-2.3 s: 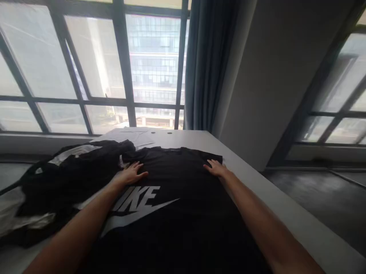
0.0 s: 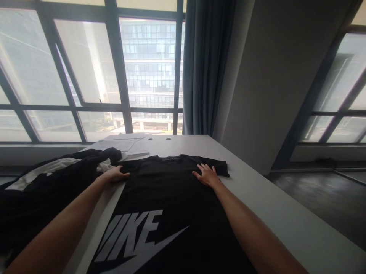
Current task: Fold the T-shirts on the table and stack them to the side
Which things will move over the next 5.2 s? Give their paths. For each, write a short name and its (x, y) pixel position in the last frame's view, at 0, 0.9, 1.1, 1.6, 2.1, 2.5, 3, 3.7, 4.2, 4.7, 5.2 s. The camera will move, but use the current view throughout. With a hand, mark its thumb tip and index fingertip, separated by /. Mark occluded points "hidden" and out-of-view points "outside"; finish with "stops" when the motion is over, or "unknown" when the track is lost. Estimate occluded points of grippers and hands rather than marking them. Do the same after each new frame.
black Nike T-shirt: (169, 213) (179, 214) (180, 215) (179, 214) (181, 214) (178, 222) (171, 203) (174, 211) (180, 218) (190, 225) (191, 220)
right hand: (193, 171)/(197, 165) (197, 170)/(199, 169) (197, 170)/(199, 169) (197, 170)/(199, 169) (196, 170)/(199, 169) (178, 178)/(180, 171) (159, 175)/(165, 169) (168, 207)/(172, 194) (162, 214)/(168, 212) (152, 216)/(154, 207) (172, 216)/(167, 206)

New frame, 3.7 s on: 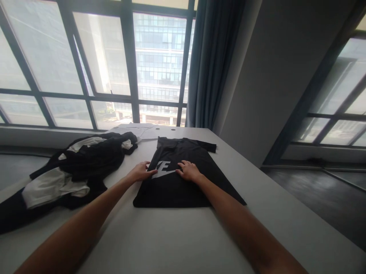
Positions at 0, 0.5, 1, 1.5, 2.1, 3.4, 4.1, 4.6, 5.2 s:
black Nike T-shirt: (180, 173) (185, 172) (191, 173) (191, 174) (185, 178) (180, 177) (179, 178) (179, 180) (184, 181)
left hand: (157, 171)/(151, 164) (150, 183)/(151, 181) (171, 197)/(180, 188) (175, 210)/(176, 191) (154, 208)/(149, 210) (165, 164)/(167, 163) (166, 155)/(164, 150) (166, 155)/(163, 149) (167, 155)/(167, 151)
right hand: (176, 170)/(178, 164) (173, 170)/(176, 172) (167, 169)/(167, 167) (178, 175)/(175, 170) (179, 174)/(178, 171) (179, 146)/(180, 146) unknown

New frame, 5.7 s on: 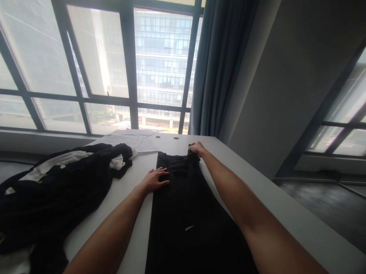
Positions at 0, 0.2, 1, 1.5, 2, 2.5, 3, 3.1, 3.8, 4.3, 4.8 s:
black Nike T-shirt: (186, 213) (181, 213) (186, 202) (183, 183) (182, 176) stops
left hand: (170, 182)/(169, 174) (169, 181)/(168, 174) (169, 182)/(169, 174) (171, 181)/(171, 174) (178, 189)/(177, 182) (174, 199)/(179, 199) (180, 200)/(181, 187) (178, 202)/(181, 186) (156, 198)/(165, 193) (163, 187)/(164, 188) (172, 192)/(168, 189)

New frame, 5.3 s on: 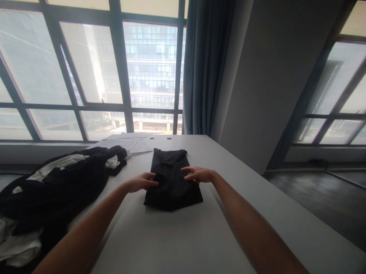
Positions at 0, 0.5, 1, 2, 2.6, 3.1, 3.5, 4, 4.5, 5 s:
black Nike T-shirt: (172, 180) (171, 175) (172, 173) (172, 173) (169, 173) (169, 174) (168, 170) (168, 168) (172, 166) (172, 168)
left hand: (159, 183)/(161, 181) (154, 170)/(153, 166) (152, 166)/(149, 162) (161, 185)/(159, 177) (166, 188)/(163, 176) (164, 190)/(160, 175) (163, 185)/(163, 185) (153, 192)/(157, 183) (158, 178)/(158, 170) (153, 163)/(153, 160)
right hand: (186, 179)/(180, 172) (188, 167)/(185, 157) (188, 167)/(187, 158) (191, 169)/(186, 165) (172, 178)/(173, 171) (178, 175)/(183, 167) (177, 175)/(176, 168) (186, 170)/(185, 170) (192, 154)/(189, 157) (191, 152)/(188, 153)

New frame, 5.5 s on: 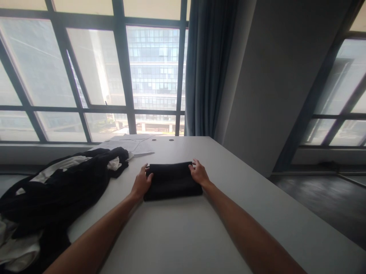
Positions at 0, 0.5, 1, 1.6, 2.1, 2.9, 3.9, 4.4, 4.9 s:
black Nike T-shirt: (172, 181) (168, 180) (166, 180) (219, 164) (227, 163) (230, 163) stops
black T-shirt with white lettering and yellow print: (70, 183) (70, 183) (70, 183) (70, 183) (70, 183) (70, 183) (168, 185) (169, 187) (164, 190)
left hand: (152, 171)/(149, 162) (167, 186)/(164, 178) (159, 182)/(154, 174) (157, 180)/(156, 178) (156, 181)/(156, 178) (111, 164)/(107, 159) (173, 149)/(173, 149) (167, 166)/(164, 168) (182, 170)/(179, 157)
right hand: (191, 162)/(192, 157) (174, 174)/(176, 169) (172, 180)/(175, 170) (210, 168)/(215, 165) (220, 170)/(224, 166) (206, 169)/(206, 167) (187, 162)/(186, 162) (194, 157)/(195, 161) (185, 156)/(180, 163)

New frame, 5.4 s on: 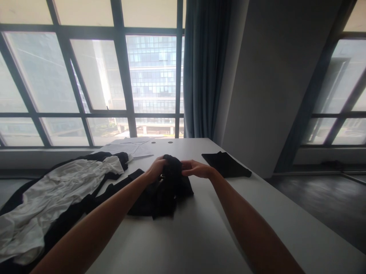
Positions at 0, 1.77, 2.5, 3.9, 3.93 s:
black T-shirt with white lettering and yellow print: (163, 189) (168, 151) (184, 195) (176, 191) (176, 191)
left hand: (170, 164)/(173, 163) (132, 118)/(131, 114) (156, 180)/(151, 175) (140, 167)/(137, 168) (141, 167)/(137, 167)
right hand: (182, 175)/(172, 169) (203, 118)/(205, 116) (183, 183)/(182, 177) (189, 176)/(194, 169) (189, 175)/(194, 168)

